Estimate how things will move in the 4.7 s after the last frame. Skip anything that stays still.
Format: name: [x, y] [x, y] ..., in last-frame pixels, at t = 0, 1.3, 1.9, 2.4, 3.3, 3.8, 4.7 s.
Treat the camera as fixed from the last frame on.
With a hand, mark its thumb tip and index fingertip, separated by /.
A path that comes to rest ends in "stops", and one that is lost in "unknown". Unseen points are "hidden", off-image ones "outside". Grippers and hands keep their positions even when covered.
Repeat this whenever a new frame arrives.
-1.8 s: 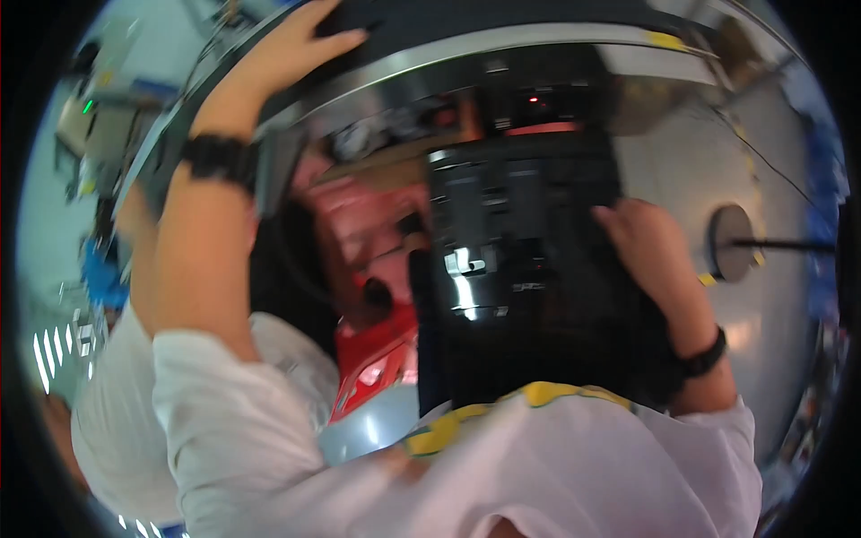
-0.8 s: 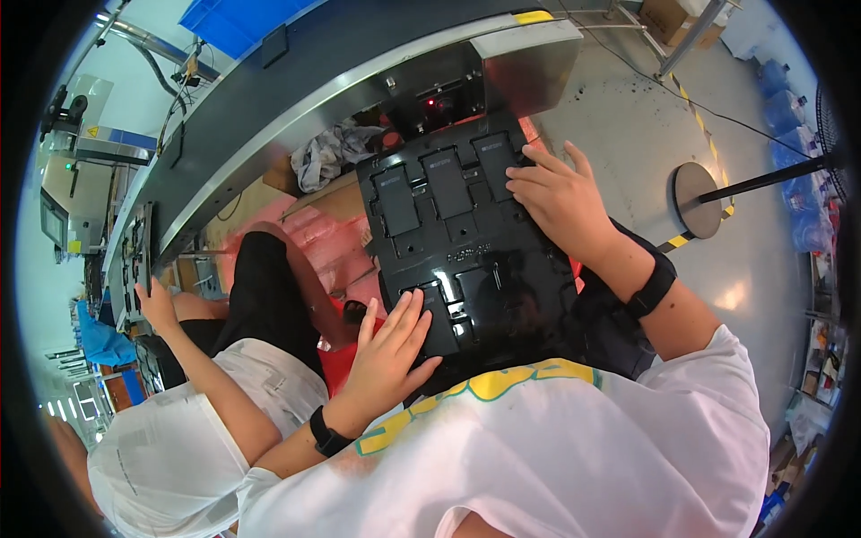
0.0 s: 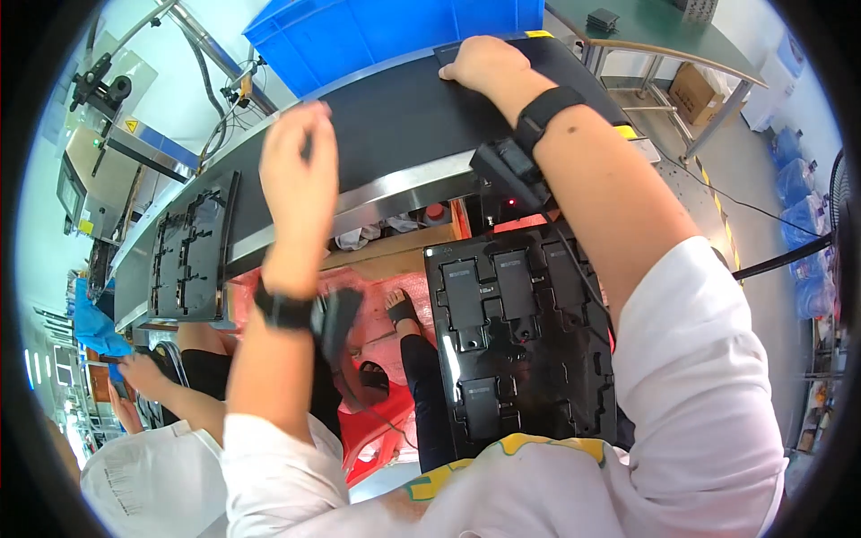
black molded plastic tray: [192, 249] [192, 249] [192, 249] [192, 249] [504, 336] [515, 334] [520, 342]
flat black rectangular part: [451, 58] [585, 378] [595, 389] [595, 389] hidden hidden hidden
flat black rectangular part: hidden hidden hidden hidden [303, 126] [303, 126] [495, 56]
left hand: [321, 126]/[319, 116] [506, 426]/[516, 384] [519, 415]/[516, 389] [462, 280]/[464, 262] [436, 319]/[440, 309] [443, 324]/[445, 313] [380, 142]/[368, 104]
right hand: [440, 71]/[468, 66] [573, 402]/[592, 406] [580, 407]/[573, 391] [581, 220]/[569, 180] [541, 367]/[571, 317] [543, 368]/[576, 312] [486, 54]/[519, 53]

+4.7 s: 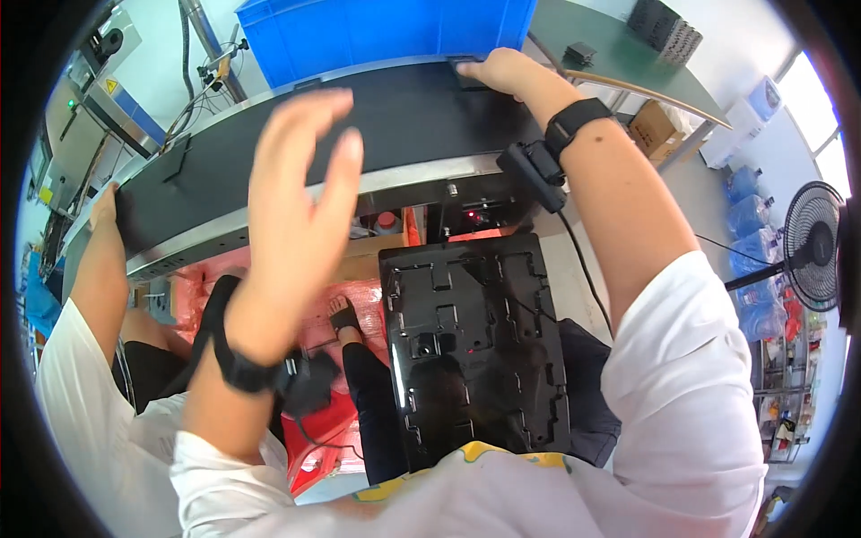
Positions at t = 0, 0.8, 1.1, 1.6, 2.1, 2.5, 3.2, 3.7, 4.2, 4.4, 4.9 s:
flat black rectangular part: [468, 74] [458, 289] [458, 285] [464, 294] stops
flat black rectangular part: [307, 89] [380, 138] [413, 312] [410, 301] stops
flat black rectangular part: [175, 159] [175, 159] [175, 159] [175, 159] [430, 56] [514, 253] [513, 286] stops
flat black rectangular part: hidden [166, 199] [166, 199] [166, 199] [166, 199] [285, 97] [427, 282] [428, 412] stops
flat black rectangular part: hidden hidden hidden hidden [351, 111] [351, 111] [351, 111] [351, 111] [351, 111] [351, 111] [446, 81]
left hand: [351, 144]/[345, 104] [404, 171]/[387, 111] [418, 341]/[417, 280] [420, 334]/[414, 290] [401, 272]/[413, 243] [284, 99]/[286, 71] [403, 316]/[403, 227] [419, 449]/[429, 408] [432, 429]/[436, 406] [436, 430]/[439, 408] [352, 133]/[346, 110]
right hand: [460, 70]/[491, 74] [462, 321]/[491, 322] [468, 333]/[462, 304] [459, 88]/[461, 84] [404, 73]/[418, 71] [523, 256]/[538, 282] [520, 325]/[523, 299] [524, 319]/[522, 292] [539, 312]/[532, 287] [478, 165]/[484, 155] [436, 83]/[457, 88]

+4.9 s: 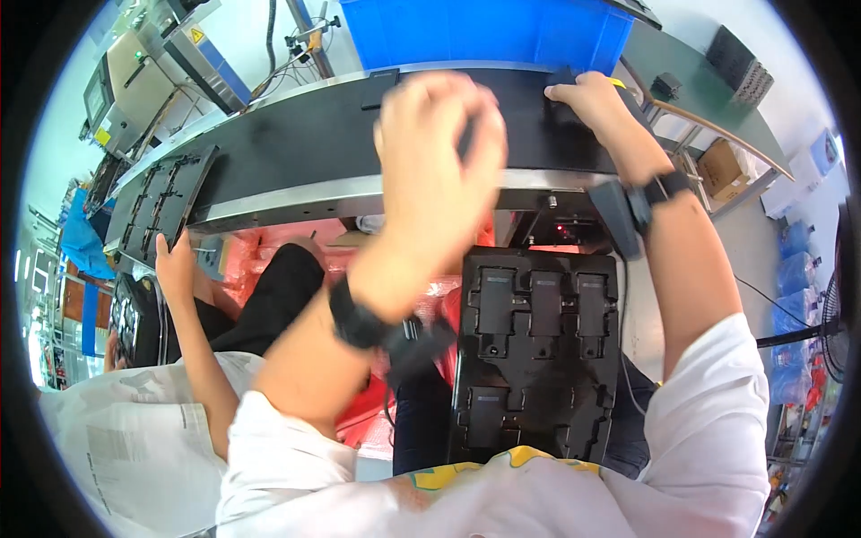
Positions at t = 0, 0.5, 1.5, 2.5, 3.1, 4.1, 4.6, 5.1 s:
black molded plastic tray: [161, 204] [161, 204] [161, 204] [410, 202] [534, 384] [531, 351] stops
flat black rectangular part: [561, 94] [594, 386] [577, 399] [582, 412] hidden hidden hidden hidden
flat black rectangular part: [377, 90] [430, 79] [523, 400] [533, 413] hidden hidden hidden hidden
flat black rectangular part: hidden hidden hidden hidden [216, 164] [216, 164] [216, 164] [436, 73]
left hand: [482, 124]/[480, 102] [433, 80]/[425, 52] [519, 451]/[530, 412] [338, 265]/[361, 250] [447, 361]/[443, 342] [507, 307]/[498, 271] [511, 311]/[508, 280] [480, 312]/[475, 284]
right hand: [547, 94]/[563, 102] [605, 394]/[613, 406] [571, 444]/[567, 426] [618, 397]/[618, 389] [618, 342]/[630, 322] [646, 193]/[678, 123] [439, 84]/[426, 30] [482, 107]/[479, 72]

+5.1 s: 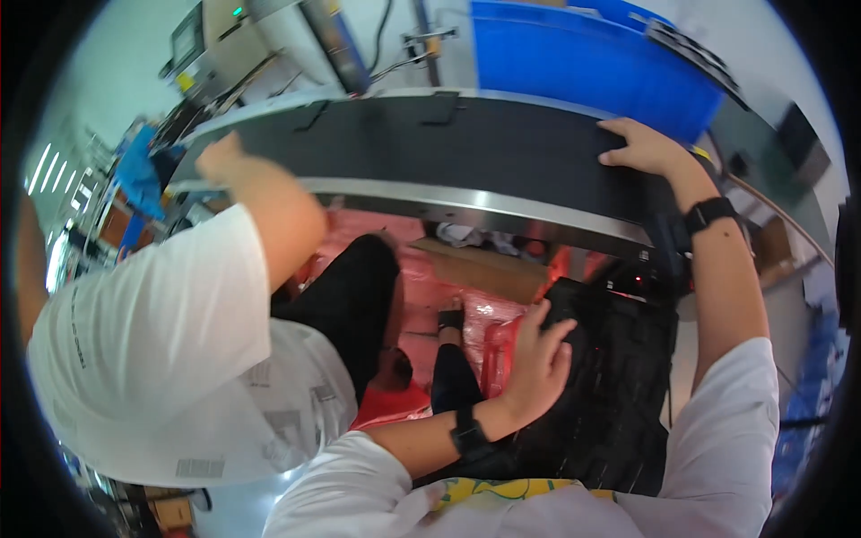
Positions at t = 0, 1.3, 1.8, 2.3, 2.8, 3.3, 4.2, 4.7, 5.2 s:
flat black rectangular part: [615, 140] [628, 348] [620, 346] stops
flat black rectangular part: [439, 109] [579, 193] [564, 327] [578, 332] stops
flat black rectangular part: [309, 116] [309, 116] [309, 116] [309, 116] [617, 130] [677, 231] [659, 360] stops
flat black rectangular part: hidden [500, 153] [500, 153] [500, 153] [500, 153] [490, 104] [587, 413] [519, 442] [534, 440]
flat black rectangular part: hidden hidden hidden hidden [410, 122] [410, 122] [410, 122] [519, 125] [603, 139]
left hand: [564, 349]/[568, 323] [607, 243]/[622, 180] [561, 369]/[579, 326] [572, 369]/[578, 325] [569, 364]/[589, 328] [490, 104]/[500, 77] [543, 436]/[592, 378] [502, 462]/[521, 431] [535, 449]/[559, 424]
right hand: [605, 161]/[605, 125] [597, 386]/[610, 354] [596, 381]/[610, 348] [674, 218]/[673, 182] [632, 147]/[633, 104] [680, 265]/[691, 204] [637, 392]/[657, 353] [742, 413]/[744, 373] [712, 130]/[706, 106]

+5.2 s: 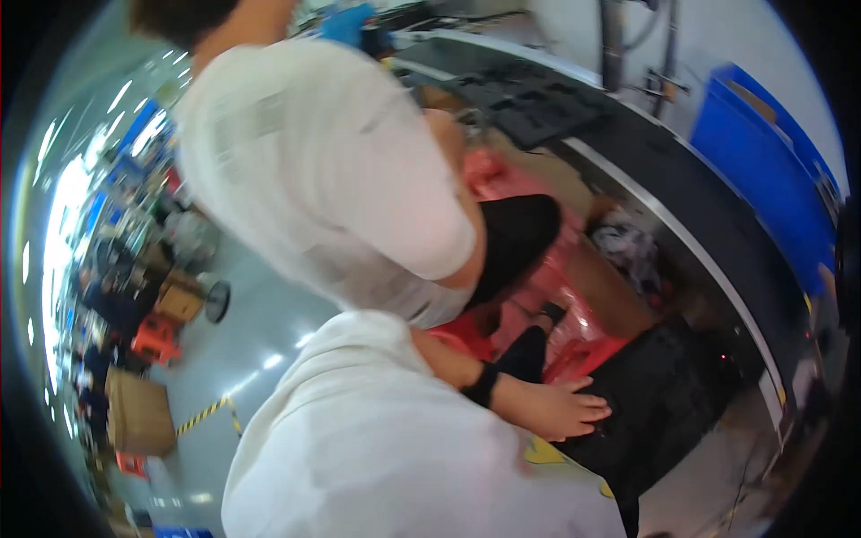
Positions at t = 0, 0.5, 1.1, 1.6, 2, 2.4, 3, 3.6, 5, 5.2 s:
black molded plastic tray: [535, 108] [535, 108] [535, 108] [535, 108] [535, 108] [535, 108] [727, 335] [640, 449] [633, 423] [633, 423]
flat black rectangular part: [751, 218] [779, 259] [664, 488] [626, 493] [626, 493] [626, 493] [626, 493] hidden hidden hidden
flat black rectangular part: [689, 173] [689, 173] [733, 208] [648, 467] [612, 464] [613, 468] [613, 468] hidden hidden hidden
flat black rectangular part: hidden hidden hidden hidden hidden hidden [692, 168] [692, 168] [736, 352] [683, 392]
flat black rectangular part: hidden hidden hidden hidden hidden hidden [629, 123] [629, 123] [725, 213] [737, 273]
left hand: [561, 438]/[592, 429] [744, 268]/[758, 256] [726, 221]/[737, 189] [616, 456]/[669, 428] [574, 456]/[608, 441] [581, 449]/[608, 442] [662, 263]/[679, 276] [628, 347]/[624, 341] [723, 233]/[729, 195] [725, 292]/[751, 252]
right hand: [820, 267]/[825, 249] [765, 261]/[773, 272] [643, 498]/[624, 522] [588, 503]/[591, 510] [586, 493]/[596, 480] [600, 507]/[608, 497] [610, 523]/[619, 517] [655, 458]/[658, 450] [717, 364]/[712, 395] [666, 398]/[664, 422]

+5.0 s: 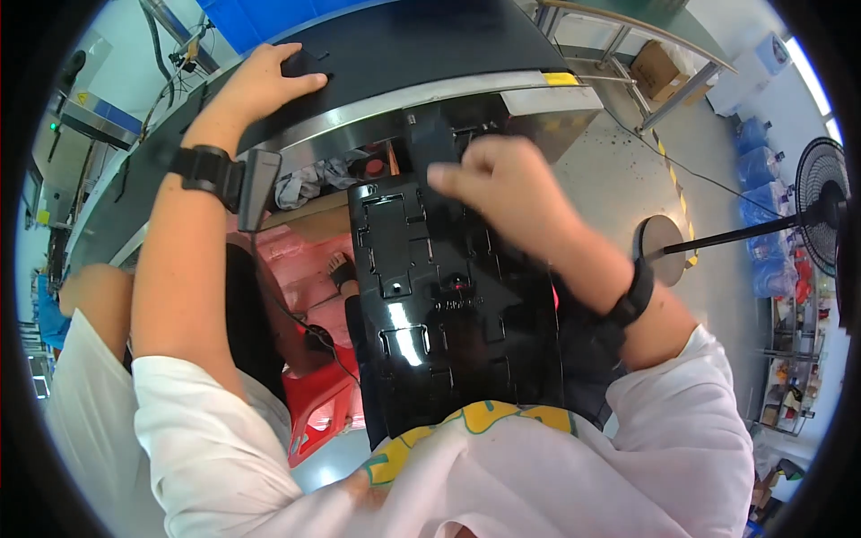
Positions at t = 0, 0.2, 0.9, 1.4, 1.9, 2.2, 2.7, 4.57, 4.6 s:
flat black rectangular part: [433, 145] [452, 224] stops
flat black rectangular part: [304, 65] [342, 97] [388, 231] stops
flat black rectangular part: [196, 105] [196, 105] [196, 105] [368, 21] [444, 29] [517, 231] [507, 221] [504, 214] [504, 214]
flat black rectangular part: [120, 180] [120, 180] [120, 180] [120, 180] [120, 180] [310, 44] [398, 123] [412, 359] [412, 359]
left hand: [318, 80]/[297, 46] [352, 127]/[334, 61] [394, 278]/[397, 237] [443, 276]/[458, 241] [266, 43]/[263, 15] [304, 59]/[299, 31] [373, 154]/[335, 89] [427, 403]/[420, 366] [428, 404]/[422, 367]
right hand: [435, 177]/[479, 193] [452, 244]/[485, 253] [462, 74]/[485, 78] [384, 12]/[422, 7] [460, 42]/[501, 59] [524, 232]/[548, 258] [518, 268]/[526, 256] [492, 20]/[519, 41] [513, 29]/[541, 57]

